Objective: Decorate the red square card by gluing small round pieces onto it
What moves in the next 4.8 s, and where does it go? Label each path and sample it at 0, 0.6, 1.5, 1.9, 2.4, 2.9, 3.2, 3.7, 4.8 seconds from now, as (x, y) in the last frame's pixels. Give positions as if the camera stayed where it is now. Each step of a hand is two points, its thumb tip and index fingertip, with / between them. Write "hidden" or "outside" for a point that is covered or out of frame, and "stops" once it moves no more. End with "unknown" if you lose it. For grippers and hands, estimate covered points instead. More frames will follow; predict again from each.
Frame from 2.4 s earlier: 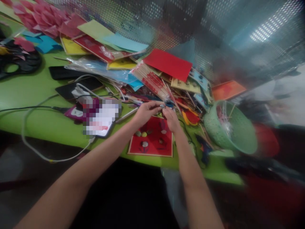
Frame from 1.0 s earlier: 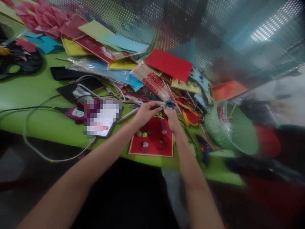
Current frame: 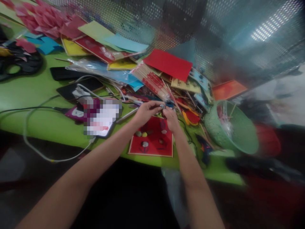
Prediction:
right hand: (163, 108)/(159, 111) (163, 109)/(161, 111) (163, 108)/(163, 113) (163, 110)/(163, 113) (164, 108)/(165, 115) (164, 107)/(164, 113) (163, 108)/(164, 114) (163, 108)/(158, 109) (163, 108)/(160, 112)

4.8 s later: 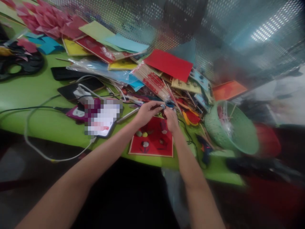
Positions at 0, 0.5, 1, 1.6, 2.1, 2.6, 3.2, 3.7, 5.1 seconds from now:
left hand: (164, 108)/(165, 105) (163, 108)/(165, 104) (163, 107)/(164, 105) (162, 107)/(162, 105) (165, 109)/(165, 107) (164, 109)/(165, 108) (150, 107)/(153, 104) (157, 109)/(158, 105) (154, 107)/(156, 104)
right hand: (164, 108)/(160, 112) (163, 109)/(160, 113) (164, 108)/(163, 115) (165, 108)/(164, 108) (165, 109)/(164, 110) (168, 108)/(168, 108) (175, 103)/(177, 106) (174, 105)/(178, 104) (169, 113)/(168, 112)

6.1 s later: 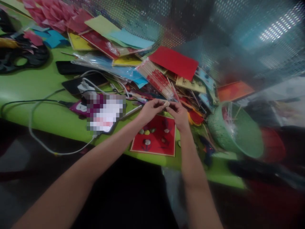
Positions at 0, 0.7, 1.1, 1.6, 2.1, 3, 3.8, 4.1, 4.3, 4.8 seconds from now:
right hand: (166, 108)/(166, 104) (173, 112)/(169, 110) (169, 107)/(167, 107) (167, 108)/(169, 115) (168, 107)/(170, 114) (167, 106)/(168, 113) stops

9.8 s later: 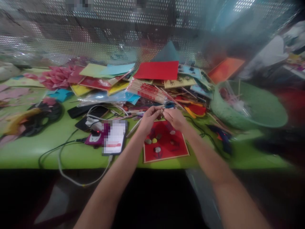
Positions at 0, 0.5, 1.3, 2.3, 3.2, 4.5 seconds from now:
right hand: (163, 112)/(166, 119) (163, 111)/(165, 117) (163, 110)/(161, 114) (163, 110)/(160, 113) (164, 108)/(166, 112) (163, 114)/(159, 109)

